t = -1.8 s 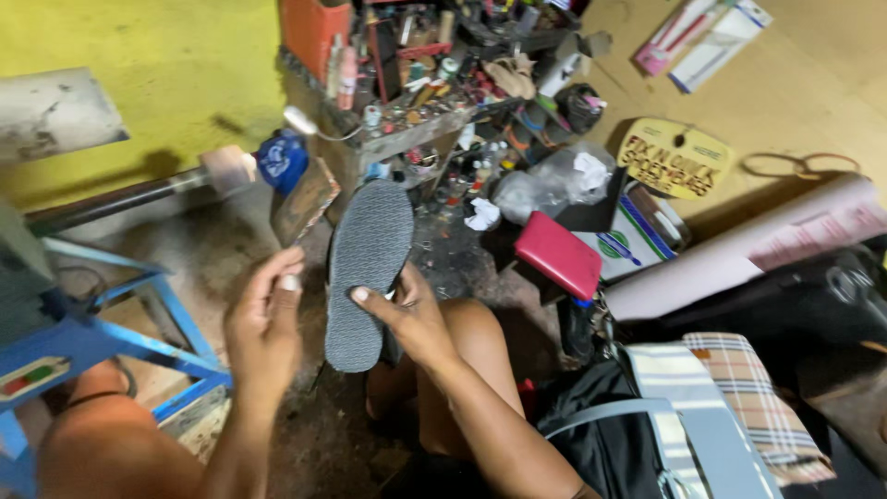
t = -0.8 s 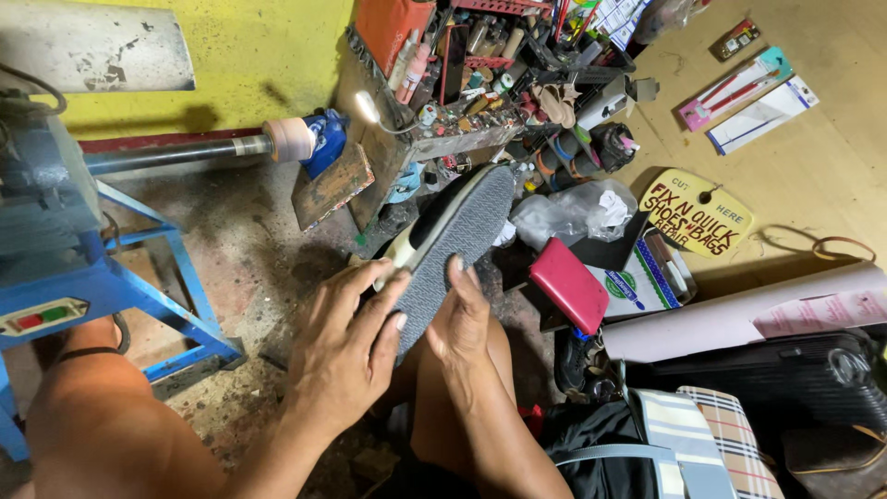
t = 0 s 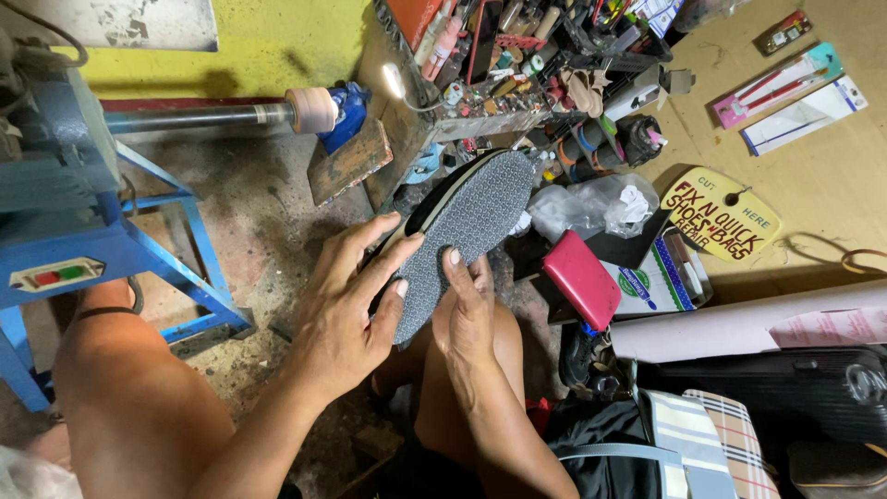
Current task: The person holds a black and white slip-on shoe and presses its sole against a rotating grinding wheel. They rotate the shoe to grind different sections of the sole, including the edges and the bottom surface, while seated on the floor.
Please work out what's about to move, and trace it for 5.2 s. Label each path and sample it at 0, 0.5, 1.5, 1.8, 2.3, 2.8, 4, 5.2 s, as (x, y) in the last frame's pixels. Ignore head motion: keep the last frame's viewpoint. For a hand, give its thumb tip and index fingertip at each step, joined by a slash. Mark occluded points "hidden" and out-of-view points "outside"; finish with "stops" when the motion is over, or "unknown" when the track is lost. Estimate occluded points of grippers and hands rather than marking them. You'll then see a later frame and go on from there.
black and white shoe with gray sole: (450, 238) (443, 245) (431, 248) (430, 247) (401, 246) (392, 258) (384, 276) (362, 262)
left hand: (399, 285)/(413, 233) (417, 326)/(410, 291) (381, 285)/(376, 257) (366, 278)/(356, 271) (352, 273)/(337, 254) (319, 269)/(315, 264) (331, 279)/(327, 258) (313, 256)/(338, 251)
right hand: (452, 256)/(450, 229) (470, 266)/(439, 240) (430, 265)/(434, 238) (422, 270)/(436, 240) (396, 268)/(412, 233) (399, 273)/(396, 245) (422, 262)/(390, 249) (386, 282)/(375, 242)

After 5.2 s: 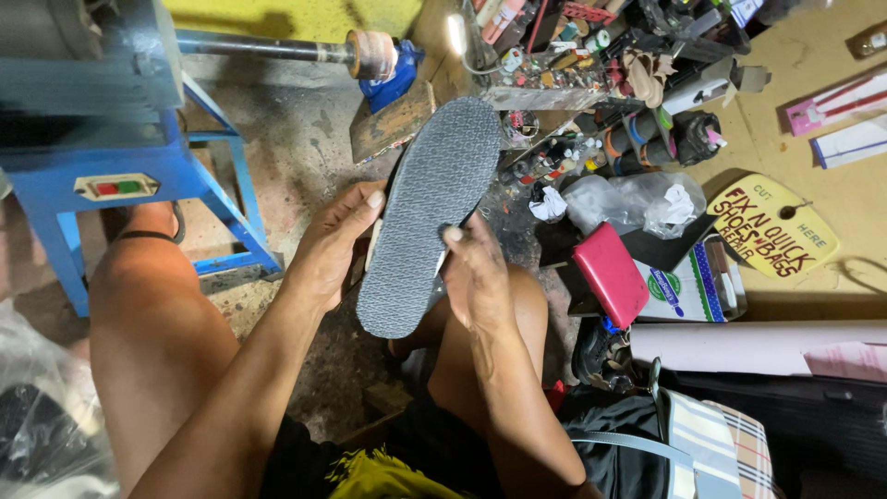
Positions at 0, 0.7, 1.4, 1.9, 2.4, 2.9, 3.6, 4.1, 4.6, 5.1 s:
black and white shoe with gray sole: (424, 211) (376, 247) (324, 216) (309, 257) (275, 299) (282, 356) (268, 292) (291, 265) (276, 259) (294, 268)
left hand: (376, 197)/(399, 197) (356, 213)/(391, 204) (323, 189)/(303, 151) (298, 205)/(313, 201) (210, 266)/(305, 237) (218, 322)/(313, 276) (218, 251)/(300, 222) (292, 228)/(304, 227) (281, 229)/(283, 217) (277, 228)/(321, 231)
right hand: (449, 234)/(438, 193) (417, 224)/(385, 222) (369, 243)/(349, 220) (343, 259)/(334, 262) (345, 351)/(321, 315) (379, 352)/(366, 317) (325, 318)/(309, 286) (310, 273)/(324, 274) (294, 261)/(319, 271) (338, 266)/(334, 271)

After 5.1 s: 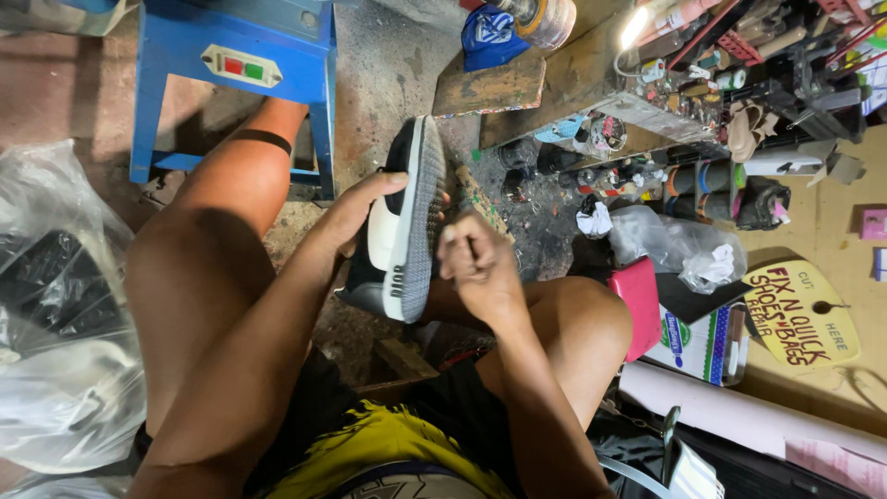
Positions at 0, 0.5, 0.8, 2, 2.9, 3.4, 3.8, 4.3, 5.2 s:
black and white shoe with gray sole: (405, 225) (394, 226) (402, 228) (408, 231) (395, 227) (421, 250) (410, 243) (392, 212) (429, 208)
left hand: (406, 180)/(438, 194) (369, 165)/(443, 170) (377, 170)/(450, 172) (412, 187)/(443, 197) (369, 170)/(451, 167) (428, 215)/(442, 215) (422, 207)/(434, 208) (400, 172)/(400, 165) (275, 65)/(281, 56)
right hand: (451, 237)/(448, 242) (489, 245)/(496, 223) (488, 259)/(490, 242) (477, 247)/(472, 256) (460, 271)/(461, 242) (471, 254)/(470, 208) (457, 279)/(431, 241) (437, 253)/(429, 223) (477, 221)/(439, 232)

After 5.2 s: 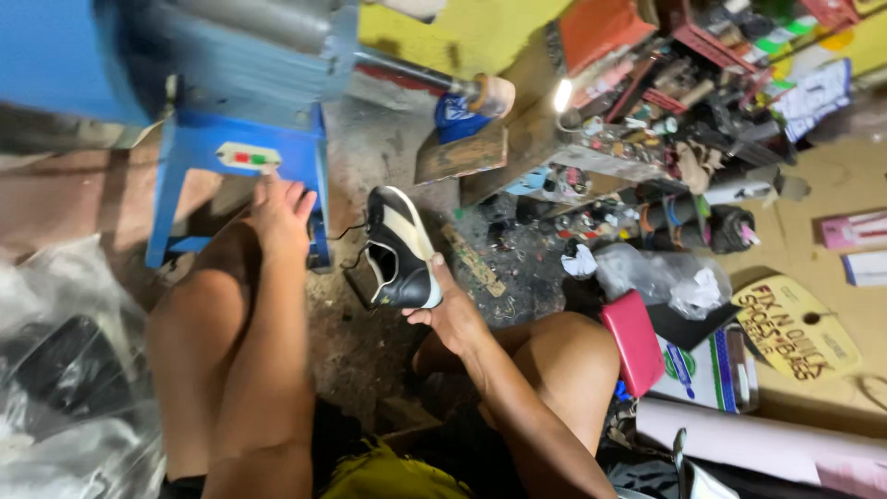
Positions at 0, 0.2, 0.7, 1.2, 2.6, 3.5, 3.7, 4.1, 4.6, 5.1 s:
black and white shoe with gray sole: (399, 252) (411, 249) (447, 198) (455, 140) (464, 112) (465, 111) (467, 112) (470, 116) (472, 121) (475, 127)
left hand: (264, 151)/(269, 145) (262, 147)/(274, 148) (446, 170)/(440, 183) (460, 126)/(443, 116) (473, 94)/(442, 79) (472, 97)/(446, 85) (475, 98)/(451, 86) (477, 102)/(456, 88) (477, 111)/(457, 96) (478, 116)/(459, 104)
right hand: (441, 258)/(411, 272) (449, 259)/(421, 273) (472, 198)/(449, 210) (471, 148)/(456, 165) (484, 111)/(466, 131) (486, 115)/(470, 134) (487, 117)/(471, 136) (487, 125)/(473, 140) (489, 132)/(472, 144) (493, 138)/(476, 150)

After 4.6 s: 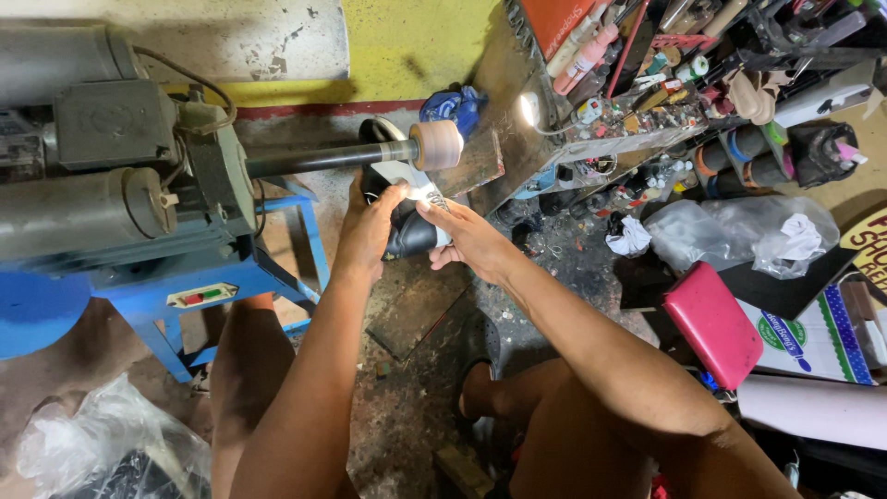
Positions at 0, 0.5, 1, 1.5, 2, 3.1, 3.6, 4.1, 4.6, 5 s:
black and white shoe with gray sole: (402, 194) (406, 203) (410, 212) (415, 222) (423, 239) (415, 222) (418, 225) (421, 232) (424, 241) (428, 251)
left hand: (400, 187)/(381, 164) (403, 194)/(384, 174) (408, 208)/(385, 188) (414, 218)/(388, 196) (390, 200)/(361, 199) (397, 167)/(388, 151) (398, 168)/(390, 152) (403, 175)/(393, 157) (409, 190)/(393, 165) (416, 205)/(397, 173)
right hand: (424, 205)/(414, 217) (427, 214)/(419, 225) (431, 227)/(422, 227) (436, 236)/(436, 231) (434, 228)/(425, 240) (421, 203)/(411, 212) (424, 207)/(415, 219) (427, 219)/(419, 221) (433, 236)/(451, 226) (434, 255)/(429, 250)

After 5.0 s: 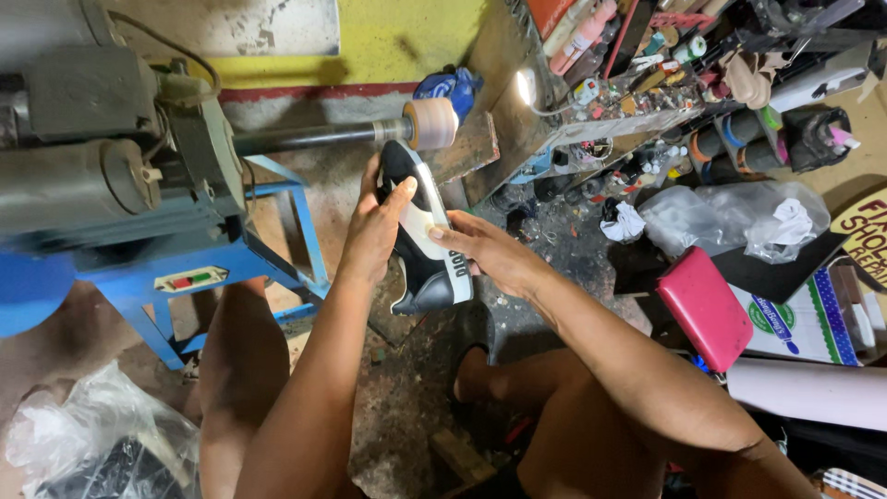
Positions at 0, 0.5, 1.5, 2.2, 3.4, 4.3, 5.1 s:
black and white shoe with gray sole: (424, 230) (422, 230) (424, 232) (429, 245) (404, 265) (404, 261) (414, 244)
left hand: (412, 182)/(391, 151) (406, 185)/(394, 159) (414, 184)/(395, 151) (427, 213)/(392, 167) (357, 207)/(396, 204) (363, 215)/(380, 201) (365, 234)/(345, 235)
right hand: (430, 233)/(425, 229) (428, 209)/(417, 226) (431, 211)/(419, 224) (440, 242)/(431, 224) (430, 309)/(435, 238) (413, 282)/(421, 236) (437, 282)/(421, 218)

